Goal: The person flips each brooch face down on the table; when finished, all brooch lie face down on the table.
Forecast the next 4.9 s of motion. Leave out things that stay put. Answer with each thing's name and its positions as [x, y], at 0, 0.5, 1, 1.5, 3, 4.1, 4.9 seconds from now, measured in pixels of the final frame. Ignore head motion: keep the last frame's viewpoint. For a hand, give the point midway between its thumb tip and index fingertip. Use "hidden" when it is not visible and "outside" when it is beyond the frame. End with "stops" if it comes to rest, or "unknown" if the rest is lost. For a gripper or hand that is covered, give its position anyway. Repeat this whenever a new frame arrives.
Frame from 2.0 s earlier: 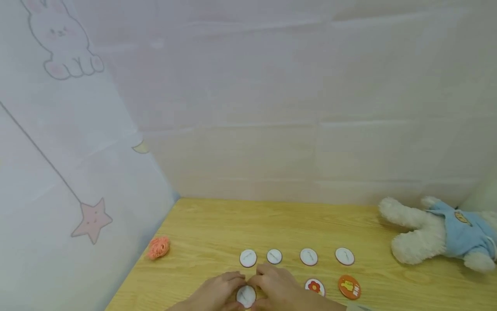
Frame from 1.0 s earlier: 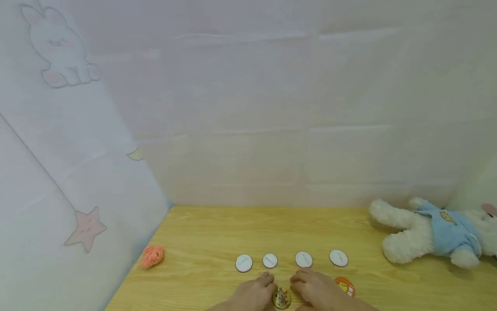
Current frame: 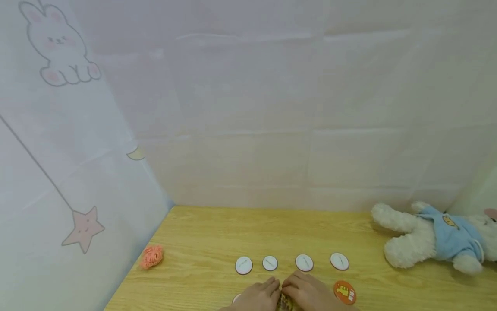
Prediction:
yellow patterned round brooch: [285, 302] [284, 301] [285, 299] [279, 288] [278, 300] stops
left hand: [277, 303] [277, 301] [278, 298] [275, 286] [271, 299] [267, 309] [265, 302]

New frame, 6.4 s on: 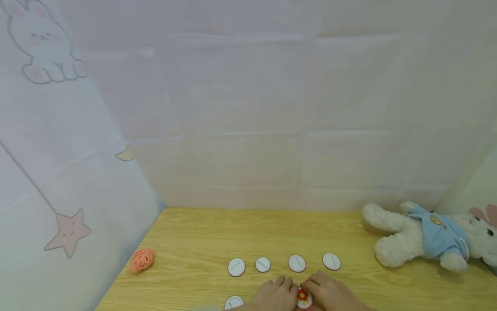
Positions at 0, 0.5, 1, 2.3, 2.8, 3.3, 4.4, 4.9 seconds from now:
white round brooch with red flower: [304, 298] [303, 299] [303, 297] [295, 280] [298, 288] [295, 297] [291, 306] [290, 307]
left hand: [290, 300] [290, 297] [293, 298] [287, 279] [292, 284] [288, 289] [282, 304] [281, 304]
right hand: [295, 298] [293, 299] [292, 297] [291, 283] [291, 283] [286, 297] [284, 307] [283, 304]

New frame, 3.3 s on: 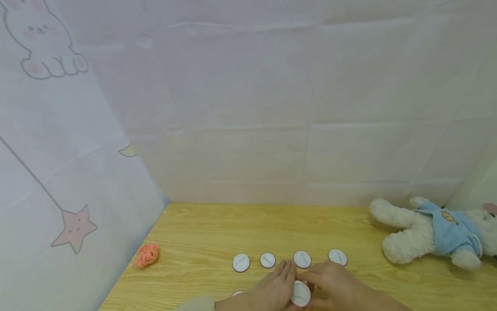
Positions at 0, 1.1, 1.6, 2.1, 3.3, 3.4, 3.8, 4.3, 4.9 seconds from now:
white round brooch with red flower: [301, 294] [297, 303] [296, 303] [295, 303] hidden hidden hidden hidden hidden
orange round brooch with thumbs-up: hidden [344, 287] [344, 287] [344, 287] [344, 287] [344, 287] [342, 289] [339, 297] [336, 300]
left hand: [294, 285] [287, 300] [286, 300] [287, 300] [316, 302] [316, 304] [321, 304] stops
right hand: [292, 294] [289, 303] [289, 300] [289, 301] [325, 297] [326, 297] [331, 290] [325, 296] [325, 299]

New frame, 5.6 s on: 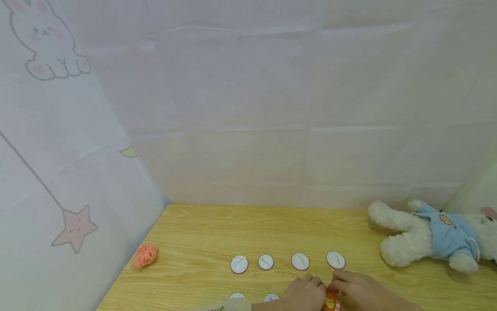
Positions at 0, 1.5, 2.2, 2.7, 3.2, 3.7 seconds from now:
right hand: [324, 304] [323, 307] [322, 296] [321, 294] [321, 291] unknown

